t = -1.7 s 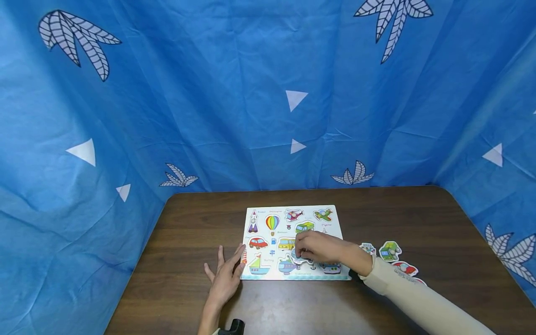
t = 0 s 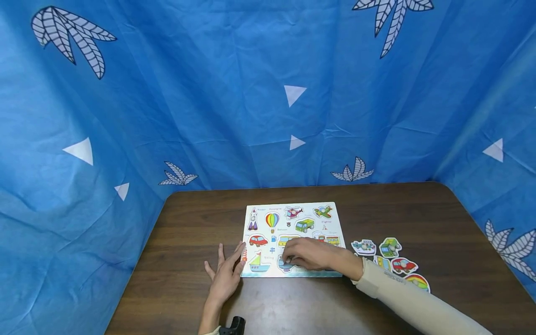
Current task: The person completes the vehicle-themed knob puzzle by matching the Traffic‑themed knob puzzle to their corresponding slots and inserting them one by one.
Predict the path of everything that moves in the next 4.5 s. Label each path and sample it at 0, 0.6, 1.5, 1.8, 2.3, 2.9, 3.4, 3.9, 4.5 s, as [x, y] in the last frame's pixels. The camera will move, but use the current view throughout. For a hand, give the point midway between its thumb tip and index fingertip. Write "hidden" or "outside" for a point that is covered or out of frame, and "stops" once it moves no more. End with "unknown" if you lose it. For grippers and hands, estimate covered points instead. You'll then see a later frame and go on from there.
green truck puzzle piece: [389, 248] [389, 248] hidden hidden [389, 249] [389, 248] [386, 243] [365, 233] [342, 225]
right hand: [287, 266] [313, 254] [357, 246] [370, 246] [386, 250] [388, 252] [384, 248] [363, 236] [339, 229]

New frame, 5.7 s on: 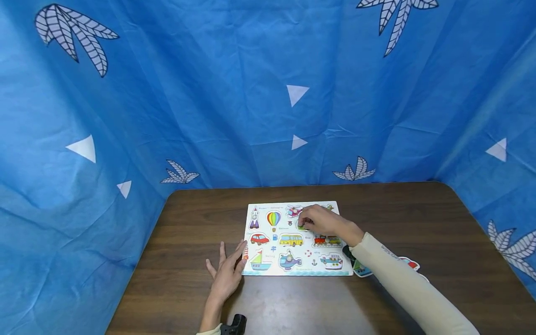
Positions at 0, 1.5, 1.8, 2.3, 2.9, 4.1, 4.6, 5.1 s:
rainbow hot-air balloon puzzle piece: [415, 284] [415, 284] [415, 284] [415, 284] [417, 284] [418, 278] [402, 254] [362, 233]
right hand: [301, 228] [324, 235] [345, 242] [376, 262] [412, 283] [415, 278] [393, 254] [355, 237]

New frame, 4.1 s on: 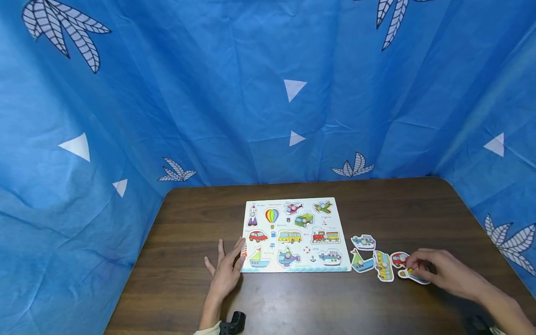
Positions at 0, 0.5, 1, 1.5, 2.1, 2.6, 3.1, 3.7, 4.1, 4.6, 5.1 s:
rainbow hot-air balloon puzzle piece: [416, 274] [400, 250] [360, 230] [338, 225] [307, 224] [287, 220] [273, 216] stops
right hand: [413, 273] [392, 250] [354, 234] [331, 227] [301, 226] [281, 223] [268, 220] [265, 218] [270, 217] [288, 218] [317, 224]

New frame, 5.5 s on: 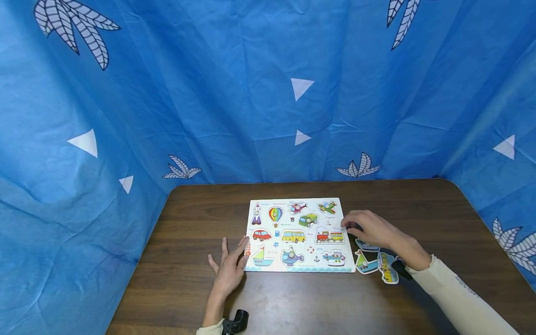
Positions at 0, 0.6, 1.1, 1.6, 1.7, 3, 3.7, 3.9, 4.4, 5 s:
white ship puzzle piece: [368, 246] [368, 244] [368, 244] [366, 241] [363, 243] [334, 257] stops
right hand: [346, 231] [364, 247] [366, 252] [363, 248] [361, 249] [330, 266] [331, 265] [334, 264] [358, 264] [364, 272]

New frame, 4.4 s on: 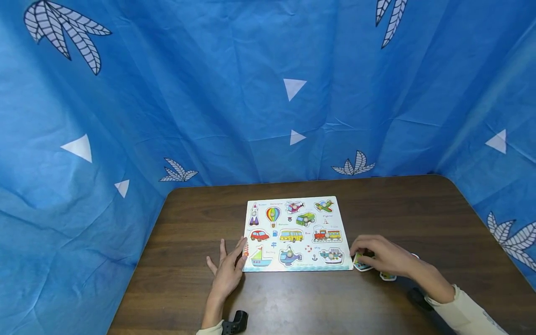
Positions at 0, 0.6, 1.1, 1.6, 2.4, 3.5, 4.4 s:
sailboat puzzle piece: [363, 262] [365, 262] [361, 258] [340, 253] [304, 250] [262, 257] [261, 256]
right hand: [355, 262] [361, 269] [359, 264] [338, 258] [299, 257] [257, 264] [256, 263]

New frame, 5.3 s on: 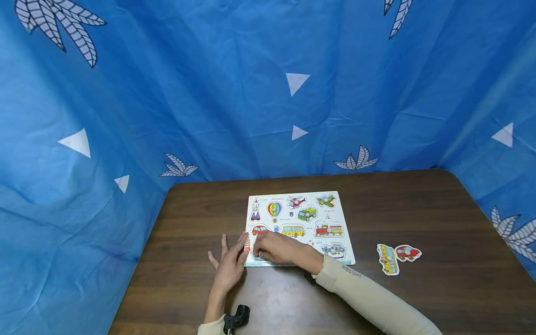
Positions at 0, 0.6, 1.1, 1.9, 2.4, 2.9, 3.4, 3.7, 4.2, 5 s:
yellow bus puzzle piece: [388, 260] [388, 260] [388, 260] [388, 260] [392, 262] [391, 262] [387, 261] [383, 254] [367, 242] [321, 231]
right hand: [256, 258] [274, 249] [318, 244] [383, 252] [388, 258] [387, 260] [384, 261] [379, 255] [363, 244] [318, 233]

